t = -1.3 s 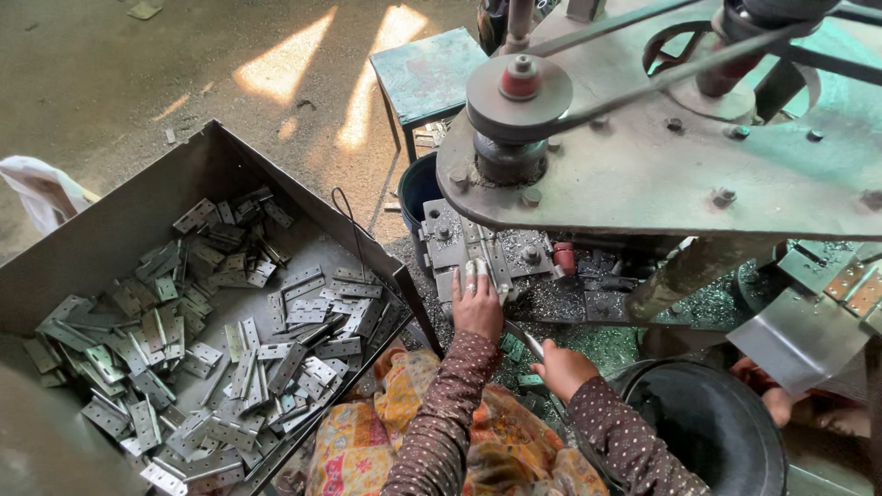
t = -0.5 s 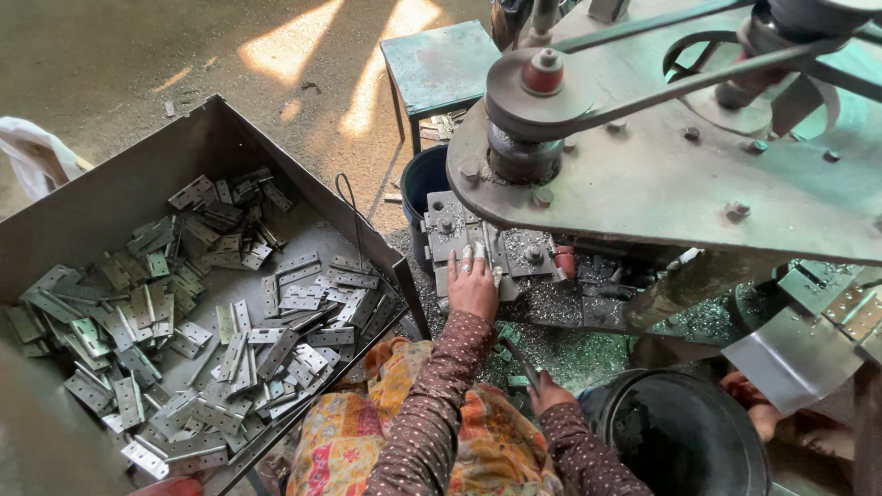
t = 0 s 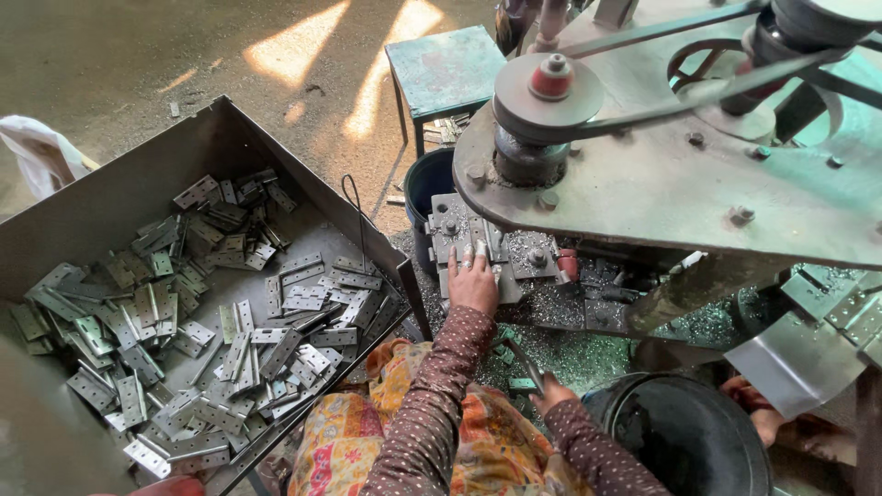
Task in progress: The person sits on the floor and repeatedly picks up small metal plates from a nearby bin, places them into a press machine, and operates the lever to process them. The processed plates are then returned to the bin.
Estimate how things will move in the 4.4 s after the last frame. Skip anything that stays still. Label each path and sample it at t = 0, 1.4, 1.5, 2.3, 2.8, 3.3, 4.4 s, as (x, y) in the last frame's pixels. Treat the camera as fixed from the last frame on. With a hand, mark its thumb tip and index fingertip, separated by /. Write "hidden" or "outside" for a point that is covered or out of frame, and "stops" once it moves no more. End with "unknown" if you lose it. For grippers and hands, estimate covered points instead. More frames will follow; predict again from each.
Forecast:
metal machine lever: (528, 366) (530, 342) (531, 341) (531, 366) (530, 356) (527, 347) (559, 355)
steel hinge plate: (475, 245) (489, 271) (473, 272) (482, 269) (476, 249) (474, 238) (471, 232)
left hand: (486, 270)/(484, 269) (492, 291)/(490, 262) (485, 296)/(474, 273) (490, 287)/(486, 266) (491, 274)/(485, 268) (487, 272)/(482, 267) (267, 355)/(267, 344)
right hand: (531, 398)/(542, 385) (539, 347)/(553, 335) (539, 347)/(552, 337) (535, 385)/(547, 373) (531, 385)/(547, 375) (533, 383)/(547, 371) (544, 385)/(566, 366)

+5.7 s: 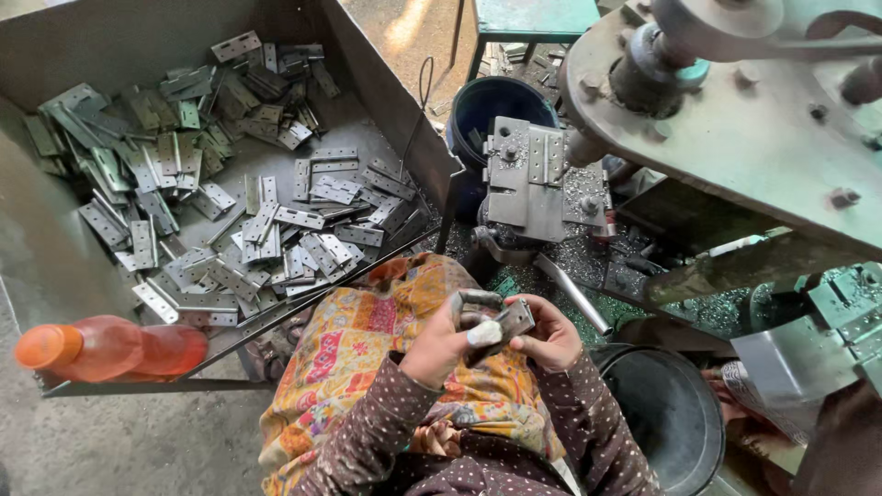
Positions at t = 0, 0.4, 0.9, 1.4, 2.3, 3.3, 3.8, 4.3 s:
metal machine lever: (569, 291) (569, 291) (567, 286) (556, 289) (547, 314) (548, 307) (546, 309) (553, 296)
steel hinge plate: (499, 322) (515, 315) (538, 221) (536, 210) (528, 194) (530, 182) (527, 175) (534, 210)
left hand: (492, 333)/(491, 301) (499, 320)/(505, 297) (529, 242)/(519, 229) (540, 256)/(531, 221) (529, 218)/(530, 211) (528, 218)/(525, 211) (530, 207)/(525, 205) (530, 250)/(525, 249)
right hand: (513, 339)/(510, 298) (543, 317)/(538, 293) (562, 298)/(583, 288) (552, 309)/(565, 304) (542, 337)/(554, 335) (544, 337)/(555, 337) (541, 336)/(552, 336) (550, 309)/(567, 310)

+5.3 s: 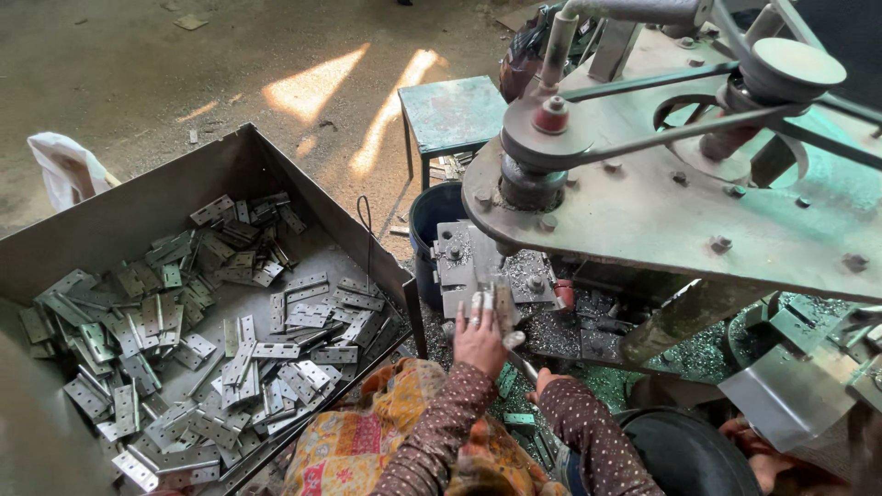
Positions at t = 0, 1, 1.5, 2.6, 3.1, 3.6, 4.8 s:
metal machine lever: (526, 369) (527, 389) (526, 391) (541, 391) (548, 378) (537, 371) (531, 368)
steel hinge plate: (493, 303) (484, 277) (479, 265) (487, 249) stops
steel hinge plate: hidden hidden hidden hidden (321, 359) (291, 377) (497, 303)
left hand: (503, 337)/(490, 306) (503, 303)/(487, 290) (498, 290)/(487, 283) (488, 318)/(485, 300) (338, 366)/(308, 337) (302, 368)/(295, 359) (492, 343)/(492, 310)
right hand: (531, 387)/(546, 383) (529, 419)/(543, 417) (531, 415)/(545, 400) (534, 418)/(552, 407) (547, 392)/(566, 378) (539, 384)/(556, 376) (533, 393)/(550, 388)

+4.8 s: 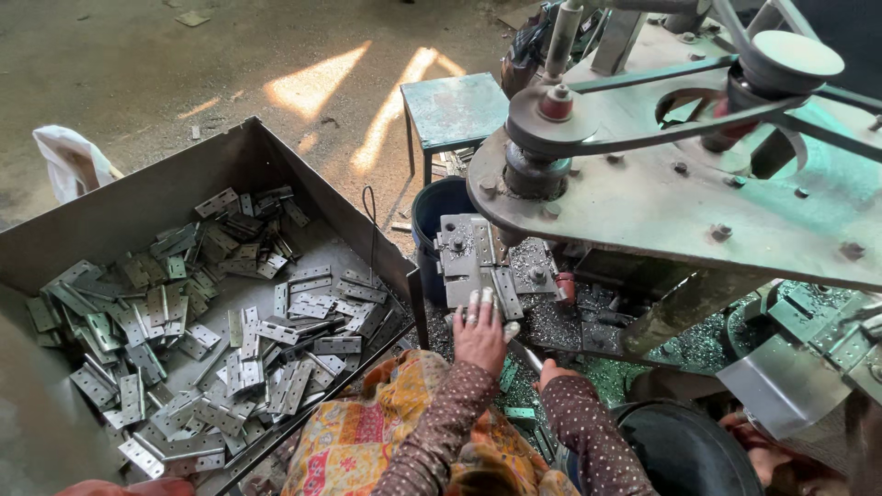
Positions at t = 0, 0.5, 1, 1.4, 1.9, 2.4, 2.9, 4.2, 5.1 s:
metal machine lever: (531, 358) (528, 382) (528, 380) (529, 376) (527, 381) (530, 359) (531, 358) (533, 370) (531, 370)
steel hinge plate: (498, 293) (491, 272) (487, 260) (484, 249) (483, 247) (498, 284) (501, 270) (487, 264) (486, 252)
left hand: (493, 333)/(493, 300) (493, 298)/(489, 282) (493, 289)/(490, 279) (492, 272)/(488, 264) (488, 272)/(487, 271) (493, 319)/(492, 300) (492, 289)/(490, 281) (495, 292)/(491, 284) (489, 293)/(488, 288)
right hand: (533, 382)/(550, 377) (534, 406)/(546, 401) (532, 405)/(543, 395) (532, 400)/(543, 394) (528, 406)/(541, 404) (533, 365)/(547, 359) (532, 366)/(546, 361) (534, 398)/(546, 392) (532, 399)/(545, 394)

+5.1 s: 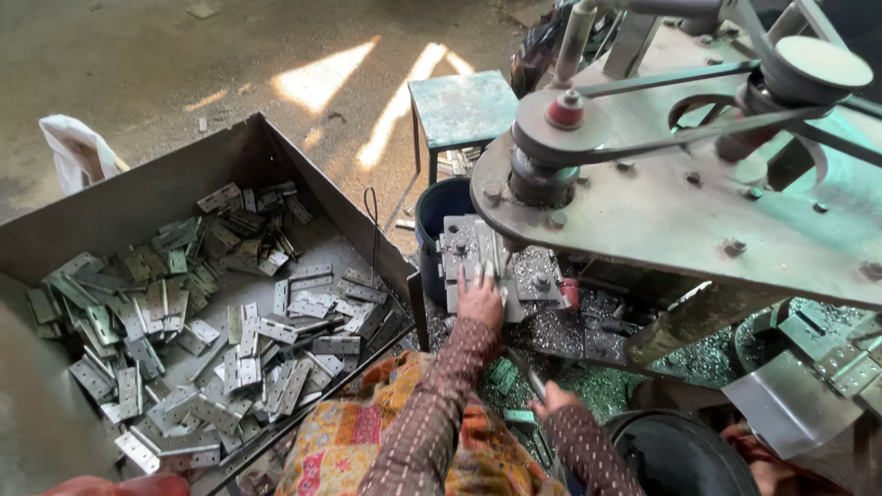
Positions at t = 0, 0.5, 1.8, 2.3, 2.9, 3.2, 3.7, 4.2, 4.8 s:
metal machine lever: (532, 378) (546, 385) (542, 377) (537, 388) (538, 398) (536, 390) (536, 384) stops
steel hinge plate: (489, 258) (500, 242) (500, 242) (500, 242) hidden hidden hidden hidden hidden
steel hinge plate: hidden hidden (510, 300) (501, 277) (500, 277) (492, 262) (494, 255) (493, 256) (491, 249)
left hand: (492, 299)/(491, 294) (481, 328)/(472, 309) (524, 334)/(504, 311) (504, 303)/(500, 293) (506, 301)/(500, 292) (500, 289)/(495, 286) (502, 289)/(496, 286) (501, 291)/(495, 292) (500, 282)/(496, 284)
right hand: (532, 407)/(546, 402) (545, 410)/(565, 407) (538, 404)/(558, 400) (535, 408)/(550, 403) (534, 425)/(554, 407) (534, 418)/(550, 413) (533, 409)/(549, 409) stops

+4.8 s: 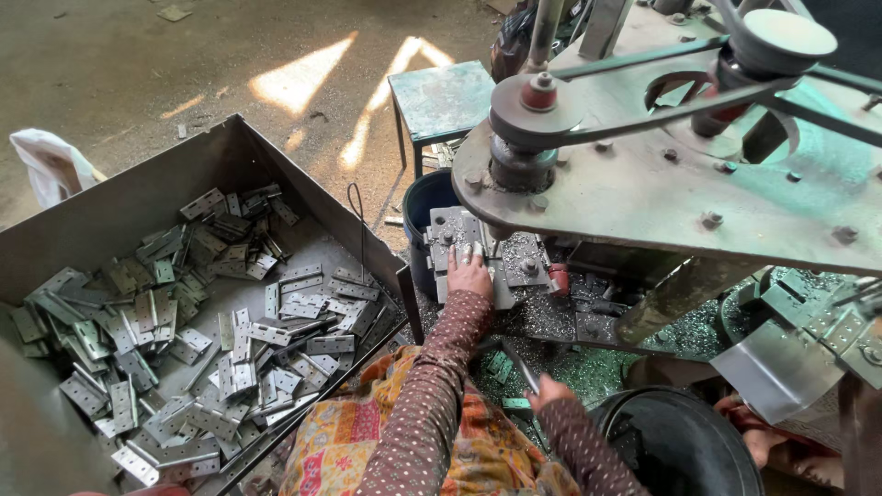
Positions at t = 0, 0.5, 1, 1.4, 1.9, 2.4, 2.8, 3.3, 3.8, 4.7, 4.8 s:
steel hinge plate: (475, 241) (487, 273) (493, 272) (475, 280) (482, 274) (480, 270) (483, 264) (478, 250) (480, 248) (486, 238) (485, 239)
left hand: (486, 274)/(483, 275) (495, 308)/(488, 297) (502, 287)/(498, 278) (486, 299)/(458, 281) (492, 293)/(486, 273) (490, 293)/(485, 279) (494, 292)/(485, 280) (491, 284)/(487, 281) (491, 285)/(491, 282) (500, 275)/(492, 269) (501, 276)/(491, 270)
right hand: (528, 396)/(539, 393) (527, 375)/(544, 374) (529, 377)/(547, 372) (528, 383)/(547, 379) (530, 398)/(542, 395) (529, 401)/(540, 395) (531, 394)/(545, 393) (531, 390)/(546, 389) (534, 393)/(546, 392) (531, 384)/(550, 381) (532, 383)/(550, 382)

